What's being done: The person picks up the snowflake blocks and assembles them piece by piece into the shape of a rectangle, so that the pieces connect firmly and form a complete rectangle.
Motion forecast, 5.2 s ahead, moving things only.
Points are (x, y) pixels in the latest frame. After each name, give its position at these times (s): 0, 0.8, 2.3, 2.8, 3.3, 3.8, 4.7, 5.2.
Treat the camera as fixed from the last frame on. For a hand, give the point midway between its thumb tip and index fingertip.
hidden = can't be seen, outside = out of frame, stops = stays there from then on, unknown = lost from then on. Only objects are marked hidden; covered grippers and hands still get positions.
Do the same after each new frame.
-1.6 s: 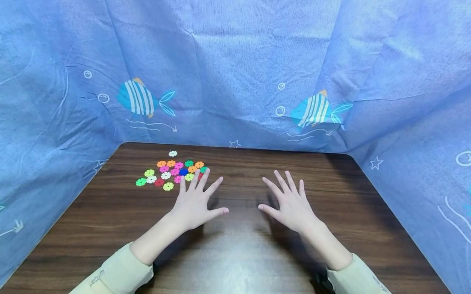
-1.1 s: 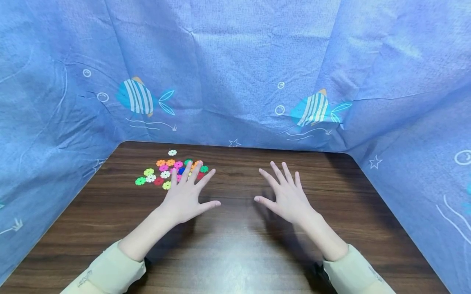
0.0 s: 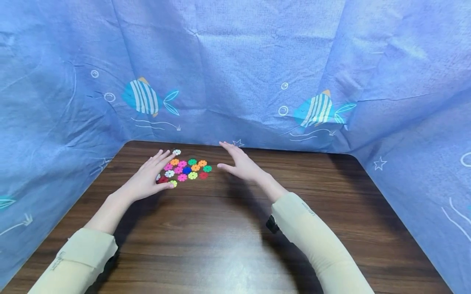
dark green snowflake block: (208, 168) (208, 168) (213, 182) (215, 182) (224, 178) (243, 176) (261, 176) (260, 176)
yellow snowflake block: (174, 184) (174, 184) (170, 188) (173, 189) (179, 187) (188, 175) (233, 171) (246, 176)
left hand: (173, 170) (169, 184) (167, 190) (169, 191) (176, 186) (187, 173) (230, 170) (244, 176)
right hand: (218, 154) (205, 175) (212, 183) (214, 182) (221, 175) (240, 174) (262, 173) (262, 174)

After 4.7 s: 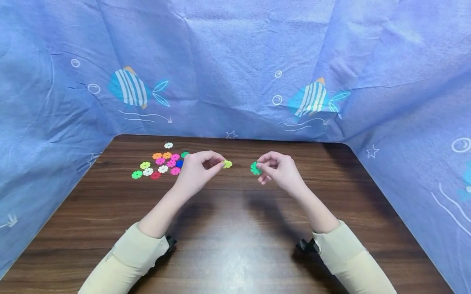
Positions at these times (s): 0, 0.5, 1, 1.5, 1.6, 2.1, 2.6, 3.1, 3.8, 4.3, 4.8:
dark green snowflake block: (256, 168) (255, 169) (252, 174) (251, 181) (252, 179) (263, 176) (267, 176) (265, 177) (263, 178) (260, 174) (255, 173)
yellow snowflake block: (227, 164) (241, 169) (246, 173) (247, 180) (246, 178) (254, 174) (260, 173) (257, 173) (255, 175) (252, 174) (247, 173)
red snowflake block: (195, 173) (195, 173) (195, 173) (195, 173) (195, 173) (195, 173) (195, 173) (195, 174) (194, 175) (196, 173) (208, 166)
left hand: (224, 163) (238, 169) (244, 174) (245, 179) (245, 179) (218, 167) (198, 171) (195, 176) (192, 178) (197, 173) (208, 165)
right hand: (257, 165) (257, 166) (253, 171) (252, 178) (253, 177) (262, 171) (267, 173) (264, 174) (259, 175) (257, 172) (252, 171)

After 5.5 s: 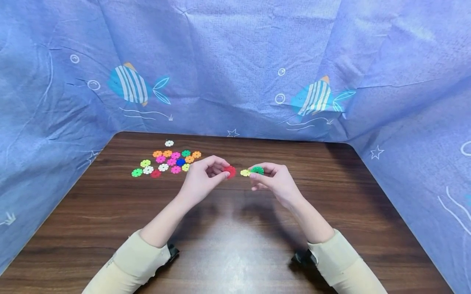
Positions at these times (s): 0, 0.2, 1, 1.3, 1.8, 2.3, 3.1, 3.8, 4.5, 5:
dark green snowflake block: (258, 171) (258, 171) (257, 177) (259, 179) (270, 177) (271, 175) (266, 176) (266, 172) (270, 171) (274, 170)
yellow snowflake block: (246, 173) (246, 172) (247, 180) (248, 181) (260, 176) (261, 175) (258, 176) (257, 172) (261, 170) (260, 167)
red snowflake block: (230, 172) (233, 174) (239, 181) (240, 181) (251, 174) (253, 173) (250, 174) (249, 170) (252, 170) (251, 166)
yellow snowflake block: (185, 167) (185, 167) (185, 167) (185, 167) (185, 167) (185, 167) (186, 168) (190, 163) (208, 158) (224, 161)
left hand: (229, 171) (232, 172) (241, 177) (239, 173) (206, 157) (186, 161) (187, 170) (191, 163) (208, 156) (223, 159)
right hand: (249, 174) (249, 174) (248, 181) (250, 182) (261, 179) (261, 174) (257, 173) (258, 170) stops

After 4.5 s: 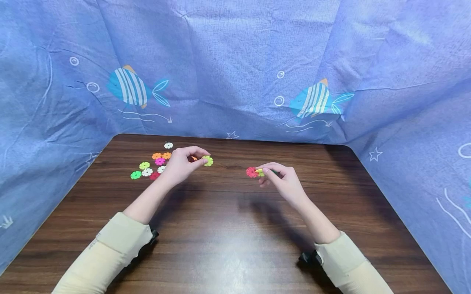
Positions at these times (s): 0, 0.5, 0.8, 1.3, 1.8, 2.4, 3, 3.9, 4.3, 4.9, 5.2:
dark green snowflake block: (270, 173) (273, 172) (269, 172) (266, 175) (267, 178) (265, 181) (277, 178) (280, 177) (279, 178) (277, 180) (276, 182)
yellow snowflake block: (261, 172) (259, 169) (259, 168) (256, 170) (257, 174) (256, 177) (268, 175) (270, 174) (269, 174) (268, 178) (269, 181)
yellow snowflake block: (208, 161) (224, 164) (232, 166) (237, 172) (238, 175) (237, 178) (248, 175) stops
left hand: (207, 158) (223, 161) (230, 164) (235, 169) (237, 172) (237, 176) (211, 168) (175, 171) (175, 172) (176, 173) (180, 172)
right hand: (259, 171) (257, 170) (255, 171) (251, 174) (250, 178) (246, 181) (257, 178) (262, 177) (259, 175) (258, 177) (257, 179)

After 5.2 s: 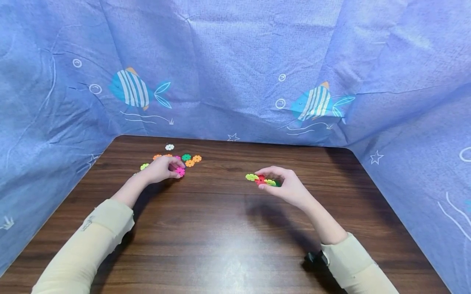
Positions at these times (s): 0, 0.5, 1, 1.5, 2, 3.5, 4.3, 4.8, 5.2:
dark green snowflake block: (277, 184) (277, 184) (275, 183) (272, 182) (269, 183) (272, 186) (269, 189) (273, 198) (271, 196)
yellow snowflake block: (252, 177) (251, 177) (250, 176) (246, 174) (243, 178) (248, 183) (245, 182) (255, 174) (260, 169)
pink snowflake block: (180, 171) (190, 167) (204, 166) (223, 169) (231, 175) (237, 182) (236, 180) (248, 167) (256, 161)
left hand: (181, 173) (192, 169) (206, 166) (224, 170) (233, 176) (240, 180) (239, 179) (213, 172) (175, 165)
right hand: (258, 180) (257, 182) (255, 181) (251, 180) (248, 184) (250, 185) (247, 186) (258, 178) (264, 174)

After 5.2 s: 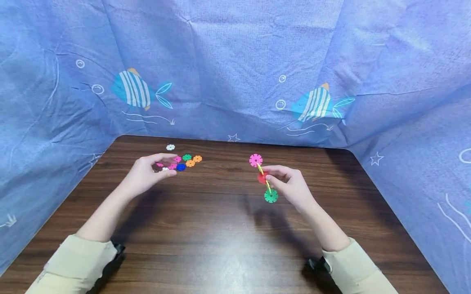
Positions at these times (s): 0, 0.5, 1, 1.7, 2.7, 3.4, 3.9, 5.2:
red snowflake block: (263, 178) (265, 176) (265, 179) (264, 186) (271, 185) (269, 182) (267, 179) (272, 180)
yellow snowflake block: (260, 169) (264, 167) (264, 170) (257, 179) (266, 178) (263, 176) (259, 178) (263, 178)
pink snowflake block: (255, 160) (260, 159) (262, 161) (250, 174) (257, 174) (254, 172) (249, 175) (254, 176)
light green snowflake block: (138, 175) (138, 175) (138, 175) (146, 172) (189, 163) (226, 164) (239, 169) (245, 170)
left hand: (175, 165) (146, 168) (140, 175) (145, 172) (189, 162) (224, 162) (237, 168) (224, 165)
right hand: (264, 174) (267, 171) (269, 170) (263, 179) (268, 180) (257, 174) (251, 177) (255, 177)

